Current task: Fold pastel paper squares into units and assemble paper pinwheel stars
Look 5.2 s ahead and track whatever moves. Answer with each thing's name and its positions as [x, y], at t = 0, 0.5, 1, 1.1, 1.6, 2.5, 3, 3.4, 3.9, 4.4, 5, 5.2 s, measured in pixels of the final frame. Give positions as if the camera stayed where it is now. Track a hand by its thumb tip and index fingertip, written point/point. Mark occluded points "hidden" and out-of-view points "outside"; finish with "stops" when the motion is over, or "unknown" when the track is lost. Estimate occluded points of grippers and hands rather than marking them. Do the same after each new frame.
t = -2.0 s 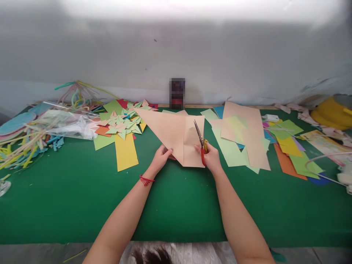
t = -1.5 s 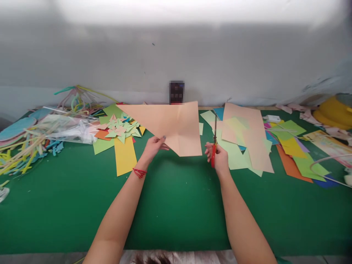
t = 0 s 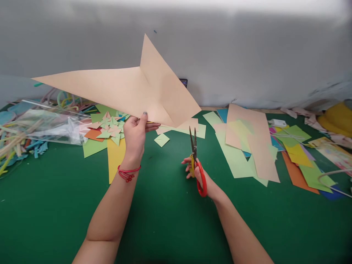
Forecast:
folded peach paper triangle: [125, 89] [144, 94] [158, 98] [158, 98] [157, 98] [158, 98] [157, 97] [156, 94] [153, 90] [152, 85] [161, 94] [162, 95]
red and yellow scissors: [195, 156] [193, 158] [196, 156] [196, 155] [196, 155] [196, 155] [194, 155] [194, 155] [194, 155] [195, 155] [201, 157] [202, 157]
peach paper strip: [168, 84] [187, 93] [203, 106] [203, 106] [202, 106] [202, 106] [202, 106] [202, 105] [203, 101] [210, 95] [219, 108] [220, 109]
left hand: [148, 111]/[149, 117] [163, 117]/[163, 122] [176, 124]/[174, 129] [177, 125]/[174, 129] [175, 124]/[173, 129] [175, 125]/[174, 129] [174, 124]/[174, 128] [174, 124]/[173, 127] [175, 122]/[173, 127] [175, 123]/[172, 127] [187, 132]/[182, 138] [185, 134]/[182, 142]
right hand: [194, 166]/[186, 162] [190, 165]/[188, 170] [194, 163]/[191, 172] [194, 163]/[192, 172] [194, 162]/[192, 171] [194, 163]/[193, 173] [192, 164]/[195, 175] [192, 165]/[196, 176] [189, 168]/[191, 172] [192, 168]/[188, 162] [199, 165]/[189, 163] [198, 163]/[193, 170]

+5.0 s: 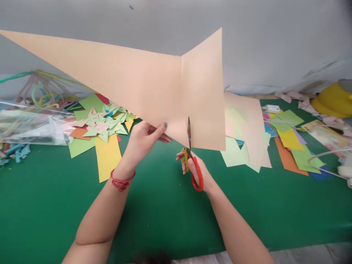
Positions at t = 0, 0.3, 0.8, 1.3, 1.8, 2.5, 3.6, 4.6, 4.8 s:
folded peach paper triangle: [137, 82] [139, 83] [140, 84] [140, 83] [142, 83] [150, 90] [148, 92] [141, 110] [144, 109]
red and yellow scissors: [190, 150] [192, 150] [191, 150] [191, 149] [190, 149] [194, 156] [196, 154] [191, 151] [192, 151]
peach paper strip: [204, 95] [205, 96] [203, 99] [203, 96] [209, 102] [212, 106] [207, 107] [200, 106] [203, 109]
left hand: [171, 125]/[167, 131] [170, 126]/[167, 136] [169, 125]/[168, 136] [168, 125]/[169, 134] [169, 129]/[168, 145] [173, 135]/[173, 149] [174, 136]/[173, 148] [157, 125]/[159, 134] [159, 127]/[160, 134]
right hand: [188, 158]/[179, 157] [187, 156]/[183, 163] [185, 157]/[187, 167] [184, 159]/[192, 167] [186, 161]/[181, 159] [190, 163]/[181, 162] [180, 160]/[186, 166] [184, 158]/[182, 158] unknown

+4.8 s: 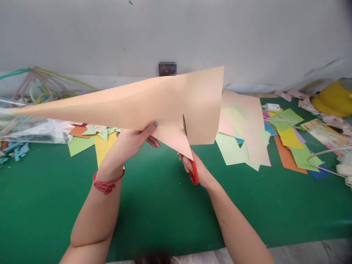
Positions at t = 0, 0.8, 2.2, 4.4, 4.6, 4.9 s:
folded peach paper triangle: [143, 107] [150, 112] [153, 115] [159, 125] stops
red and yellow scissors: [191, 150] [196, 151] [196, 151] hidden [194, 139] [193, 138]
peach paper strip: [202, 107] [206, 108] [205, 111] [211, 119] stops
left hand: [158, 125]/[160, 132] [165, 134]/[163, 138] [165, 139]/[162, 143] [171, 148]/[168, 154] stops

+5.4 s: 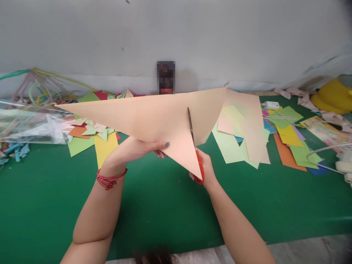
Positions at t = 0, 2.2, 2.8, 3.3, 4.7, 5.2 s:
folded peach paper triangle: [158, 122] [176, 132] [176, 136] stops
red and yellow scissors: [194, 141] [198, 130] [199, 136] [200, 135] [198, 129] [198, 129]
peach paper strip: [206, 114] [214, 124] [214, 126] [214, 125] [211, 123] [210, 123]
right hand: [188, 155]/[186, 159] [188, 150]/[188, 157] [186, 153]/[187, 154] [188, 154]/[192, 157] [187, 153]/[188, 160] [188, 154]/[194, 160]

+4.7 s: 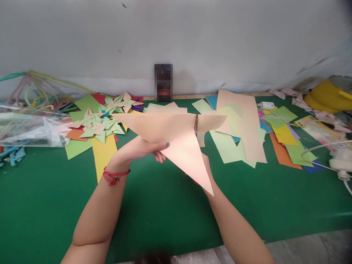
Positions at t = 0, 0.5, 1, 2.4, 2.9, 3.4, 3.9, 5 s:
peach paper strip: [208, 125] [208, 124] [202, 124] [201, 123] [202, 124] [203, 126] [204, 126] [199, 136]
right hand: [186, 154]/[187, 161] [187, 155]/[193, 161] [187, 154]/[191, 162] [189, 146]/[184, 154] [190, 147]/[187, 155] [192, 147]/[194, 158] [192, 148]/[192, 156] unknown

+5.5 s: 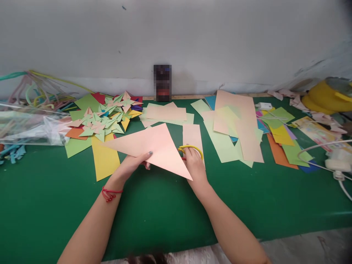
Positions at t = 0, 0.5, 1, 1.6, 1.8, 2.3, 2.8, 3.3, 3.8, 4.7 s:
folded peach paper triangle: [156, 147] [153, 148] [154, 149] [156, 151] [158, 152] [160, 151] [165, 152] [169, 156] [170, 160] [169, 160]
red and yellow scissors: [187, 149] [198, 144] [204, 142] [214, 140] stops
peach paper strip: [192, 137] [209, 133] [219, 136] [221, 129] [220, 129] [214, 129] stops
left hand: [153, 153]/[150, 163] [150, 155]/[147, 165] [151, 156]/[149, 165] [152, 157]/[151, 165] [153, 158]/[153, 167] [159, 157]/[158, 168] [154, 154]/[155, 165] [129, 147]/[130, 141] [169, 168]/[173, 155] [165, 171]/[168, 154]
right hand: [184, 159]/[181, 151] [201, 151]/[204, 145] [203, 148]/[207, 143] [213, 146]/[219, 144] [216, 146]/[221, 143] [191, 147]/[186, 150] [182, 159]/[190, 162] [187, 161]/[197, 162] [192, 158]/[193, 159] [167, 161]/[171, 147]

